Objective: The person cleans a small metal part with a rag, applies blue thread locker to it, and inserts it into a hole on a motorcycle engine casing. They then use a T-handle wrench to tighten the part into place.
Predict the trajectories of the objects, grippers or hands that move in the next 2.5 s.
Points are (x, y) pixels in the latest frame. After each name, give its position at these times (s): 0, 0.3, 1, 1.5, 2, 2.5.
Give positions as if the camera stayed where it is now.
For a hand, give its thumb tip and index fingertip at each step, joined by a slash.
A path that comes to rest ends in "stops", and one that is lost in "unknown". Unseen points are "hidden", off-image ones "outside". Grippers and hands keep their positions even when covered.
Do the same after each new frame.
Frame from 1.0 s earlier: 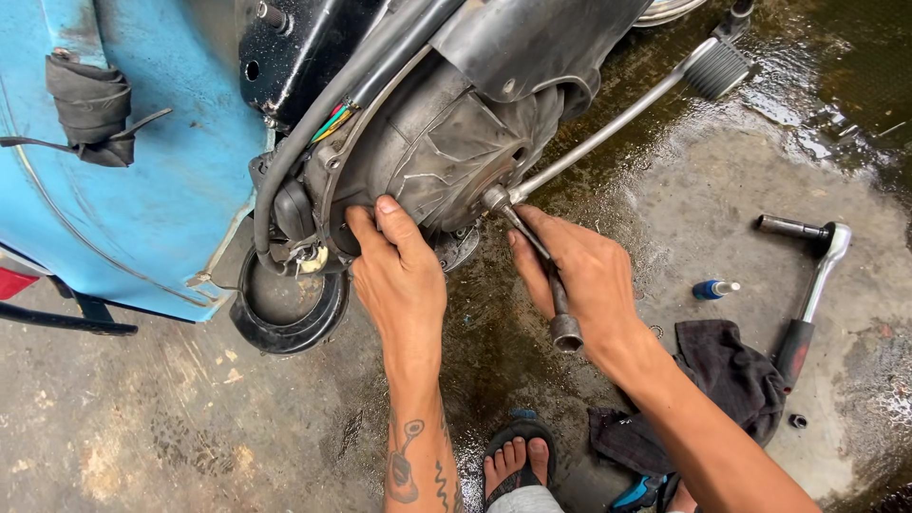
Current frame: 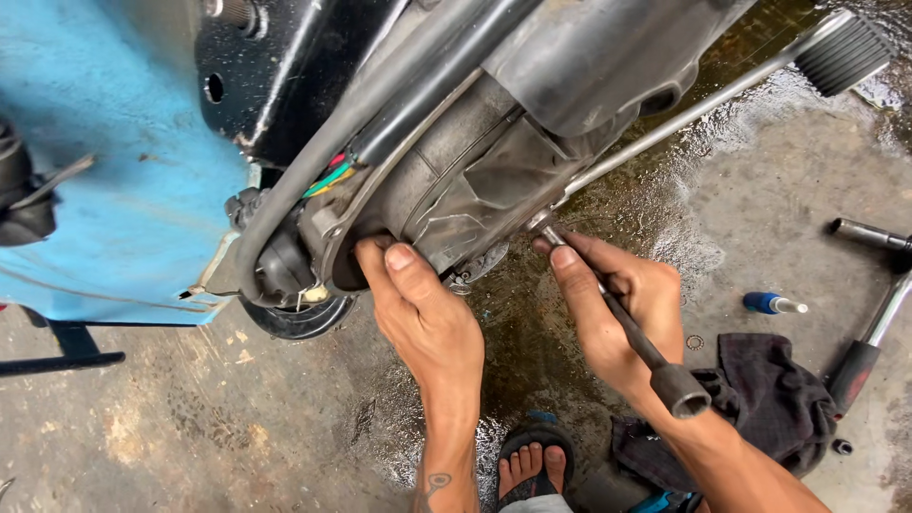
dark metal T-handle socket wrench: (621, 316) (623, 321) (653, 346) (642, 366) (653, 362) (606, 316)
left hand: (386, 252)/(412, 243) (389, 257)/(403, 250) (374, 262)/(377, 247) (392, 281)/(407, 253) (408, 278)/(408, 254) (420, 256)/(400, 263)
right hand: (560, 254)/(542, 246) (568, 250)/(556, 236) (604, 303)/(589, 284) (628, 378)/(626, 343) (642, 367)/(629, 327) (594, 300)/(588, 261)

